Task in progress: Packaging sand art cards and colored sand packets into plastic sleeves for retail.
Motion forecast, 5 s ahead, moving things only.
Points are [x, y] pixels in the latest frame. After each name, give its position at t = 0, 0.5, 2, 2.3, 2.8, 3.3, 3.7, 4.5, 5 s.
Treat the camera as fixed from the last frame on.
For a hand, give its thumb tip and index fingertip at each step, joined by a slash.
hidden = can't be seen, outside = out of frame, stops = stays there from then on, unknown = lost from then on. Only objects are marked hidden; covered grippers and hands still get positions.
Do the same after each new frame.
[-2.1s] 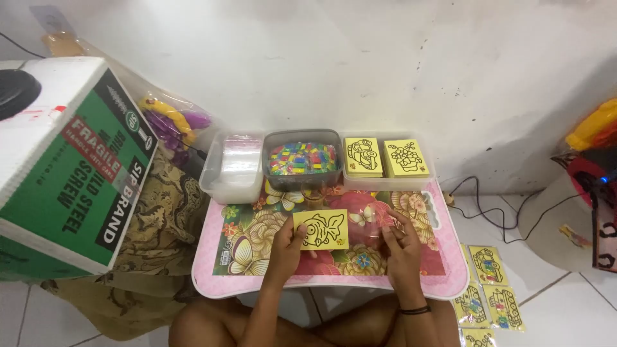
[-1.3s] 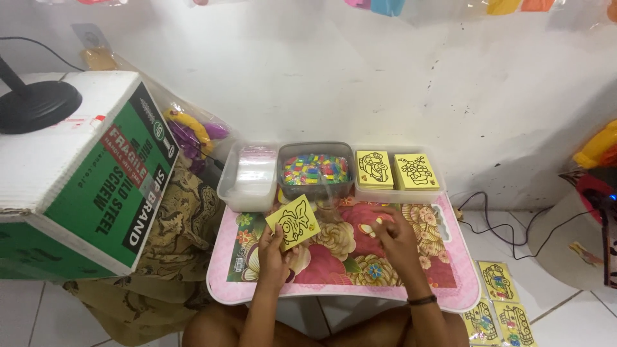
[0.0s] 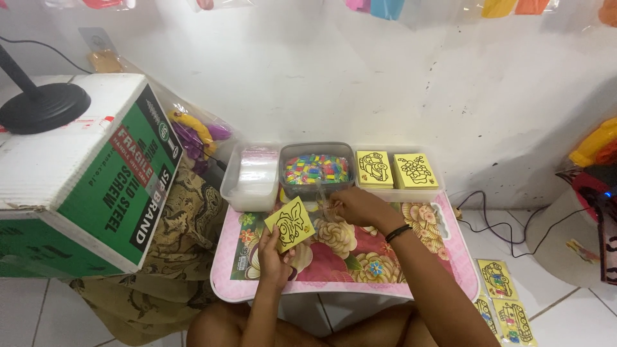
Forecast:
yellow fish sand art card: [289, 225] [290, 225] [304, 229] [305, 229] [307, 230] [308, 231] stops
clear plastic sleeve: [302, 214] [303, 214] [320, 223] [320, 224] [323, 226] [325, 227] [327, 228] [330, 230] [332, 230]
left hand: [274, 227]/[281, 224] [274, 227]/[282, 223] [298, 231]/[296, 229] [299, 230]/[296, 230] [301, 230]/[298, 229] [303, 232]/[299, 229] stops
right hand: [341, 209]/[338, 208] [340, 209]/[336, 208] [362, 234]/[363, 236] [363, 232]/[365, 235] [365, 235]/[367, 240] [369, 235]/[369, 235] [372, 238]/[373, 238] [377, 242]/[371, 225] [380, 232]/[377, 227]

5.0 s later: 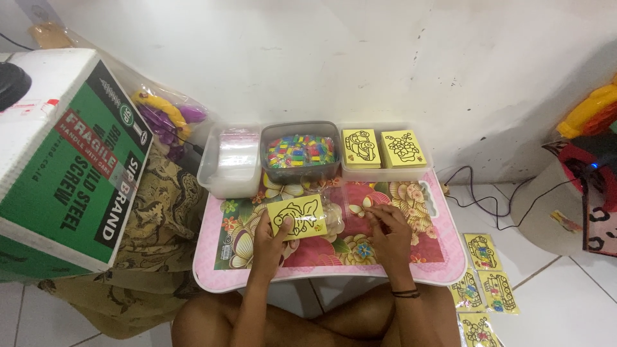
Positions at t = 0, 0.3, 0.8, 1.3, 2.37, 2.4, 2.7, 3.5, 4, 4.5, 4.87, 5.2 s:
clear plastic sleeve: [318, 214] [318, 214] [318, 214] [315, 214] [312, 217] [312, 217] [311, 217] [308, 208] stops
colored sand packet: hidden hidden hidden hidden hidden hidden hidden hidden hidden [315, 148] [353, 161] [351, 208]
right hand: [368, 214]/[364, 209] [368, 216]/[368, 212] [378, 214]/[373, 208] [357, 206]/[363, 201] [318, 224]/[318, 215] [317, 225]/[318, 215] [322, 224]/[320, 219] [368, 178]/[342, 184] [310, 160]/[310, 155] [318, 150]/[323, 146] [354, 171]/[360, 154] [359, 210]/[357, 200]

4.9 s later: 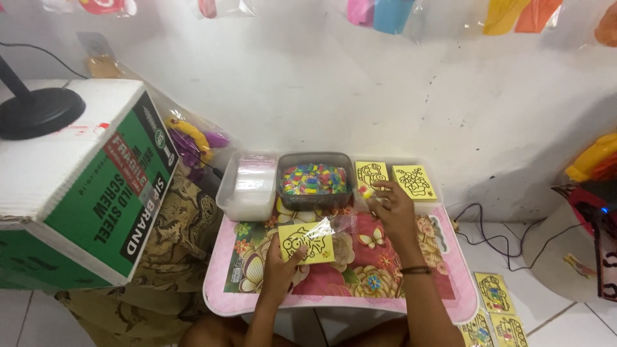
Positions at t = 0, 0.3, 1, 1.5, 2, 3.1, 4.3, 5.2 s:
yellow fish sand art card: [307, 243] [306, 243] [311, 249] [314, 252] [321, 267] [323, 265] [310, 247] [321, 263]
clear plastic sleeve: [320, 238] [323, 239] [324, 248] [326, 251] [332, 266] [333, 264] [317, 240] [322, 252]
colored sand packet: [366, 193] [363, 238] [336, 242] [332, 246] [326, 258] [321, 257] [301, 244] [324, 269]
left hand: [304, 248]/[298, 239] [305, 248]/[299, 238] [309, 254]/[301, 233] [312, 258]/[306, 240] [317, 263]/[314, 264] [318, 262]/[317, 261] [298, 244]/[297, 238] [319, 273]/[319, 257]
right hand: [368, 202]/[374, 186] [372, 240]/[370, 230] [342, 246]/[346, 230] [332, 250]/[335, 242] [327, 263]/[337, 258] [335, 264]/[341, 265] [377, 239]/[338, 252] [339, 262]/[340, 268]

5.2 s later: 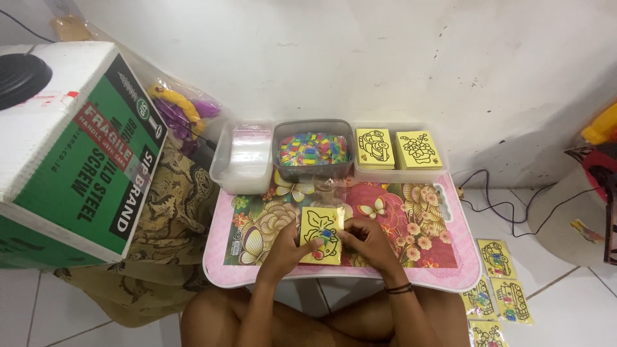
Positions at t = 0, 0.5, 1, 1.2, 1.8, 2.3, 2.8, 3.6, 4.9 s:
yellow fish sand art card: [320, 235] [318, 231] [317, 230] [317, 229] [318, 229] [321, 231] [325, 239] [330, 242] [338, 240]
clear plastic sleeve: [321, 224] [317, 220] [316, 219] [316, 218] [317, 219] [321, 221] [324, 228] [330, 231] [338, 238]
colored sand packet: [323, 241] [320, 238] [319, 237] [319, 236] [320, 236] [324, 238] [327, 245] [333, 250] [340, 249]
left hand: [318, 245]/[318, 229] [315, 239]/[313, 222] [315, 236]/[313, 221] [315, 236]/[313, 220] [314, 236]/[312, 220] [317, 241]/[314, 222] [316, 235]/[319, 228] [311, 229]/[319, 235] [318, 234]/[318, 232]
right hand: [338, 233]/[340, 239] [340, 236]/[336, 232] [336, 241]/[336, 233] [336, 241]/[335, 233] [335, 246]/[337, 231] [337, 233]/[340, 213] [344, 232]/[356, 196] [348, 233]/[348, 206] [356, 216]/[352, 219]

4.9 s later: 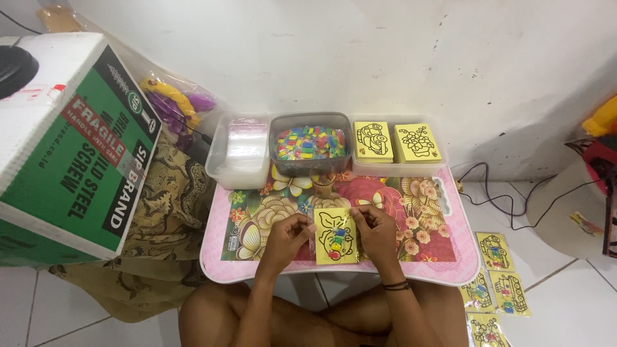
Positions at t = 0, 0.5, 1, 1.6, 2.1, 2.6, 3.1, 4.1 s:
yellow fish sand art card: [335, 235] [336, 228] [405, 228] [552, 318] [520, 328] [528, 325] [527, 328] [538, 339]
clear plastic sleeve: [335, 233] [336, 227] [403, 227] [550, 316] [519, 327] [527, 324] [526, 327] [538, 339]
colored sand packet: [337, 244] [338, 235] [406, 238] [550, 324] [517, 335] hidden hidden hidden
left hand: [315, 229]/[315, 227] [314, 224]/[314, 224] [309, 222]/[312, 223] [299, 225]/[301, 225] [279, 228]/[280, 233] [277, 227]/[276, 234] [277, 228]/[276, 234] [290, 229]/[293, 230]
right hand: [353, 210]/[350, 213] [351, 213]/[361, 194] [421, 214]/[425, 198] [567, 313]/[566, 310] [533, 322]/[529, 322] [484, 317]/[503, 310] [480, 321]/[499, 315] [526, 300]/[554, 293]

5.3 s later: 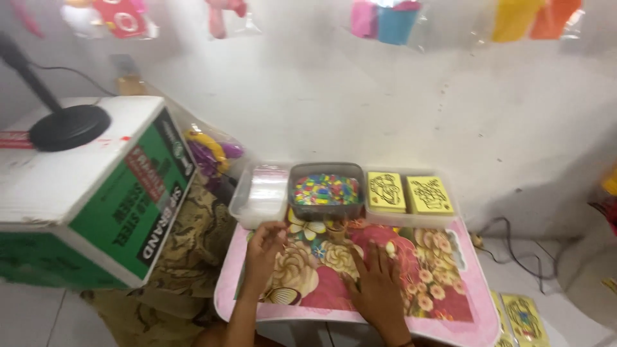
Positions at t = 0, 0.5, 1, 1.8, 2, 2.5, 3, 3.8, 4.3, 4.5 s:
clear plastic sleeve: hidden hidden [265, 191] [291, 170] [335, 194] [359, 268] [350, 262] [355, 262] [354, 266] [351, 266]
left hand: [283, 237]/[285, 227] [258, 205]/[264, 202] [258, 215]/[261, 215] [283, 179]/[291, 176] [317, 218]/[327, 219] [358, 279]/[351, 278] [329, 261]/[325, 238] [333, 264]/[332, 273] [334, 263]/[334, 273] [337, 271]/[338, 271]
right hand: [343, 276]/[355, 248] [346, 278]/[355, 251] [347, 278]/[355, 251] [351, 272]/[357, 255] [364, 264]/[361, 259] [389, 265]/[373, 265] [380, 268]/[377, 267] [385, 266]/[383, 267] [376, 275]/[368, 265] [377, 275]/[364, 274]

